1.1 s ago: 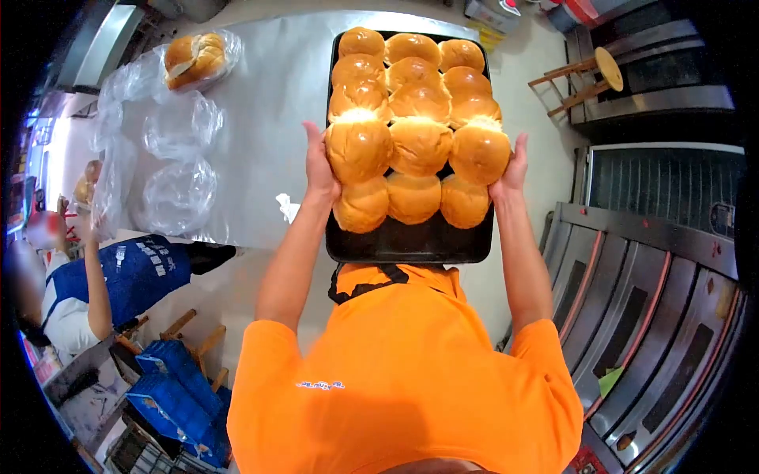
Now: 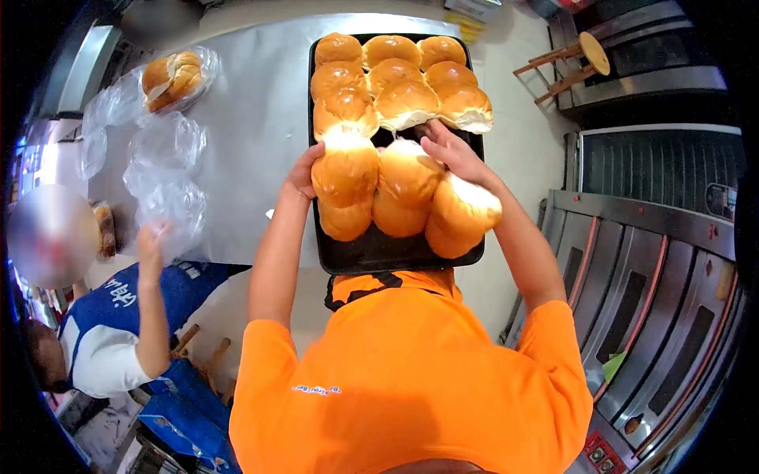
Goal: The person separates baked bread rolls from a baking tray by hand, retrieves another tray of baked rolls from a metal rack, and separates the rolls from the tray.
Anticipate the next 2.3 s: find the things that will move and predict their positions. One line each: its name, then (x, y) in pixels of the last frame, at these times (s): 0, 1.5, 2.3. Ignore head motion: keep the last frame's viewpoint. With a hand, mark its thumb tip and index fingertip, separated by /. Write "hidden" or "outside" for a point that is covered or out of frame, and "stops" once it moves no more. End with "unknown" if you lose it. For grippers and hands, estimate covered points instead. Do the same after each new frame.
cluster of three golden bread rolls: (365, 154) (352, 141) (374, 139)
cluster of three golden bread rolls: (451, 124) (486, 176) (451, 105)
left hand: (318, 138)/(352, 134) (274, 213)/(346, 156) (342, 214)/(365, 128)
right hand: (421, 138)/(413, 115) (515, 230)/(463, 180) (490, 179)/(444, 145)

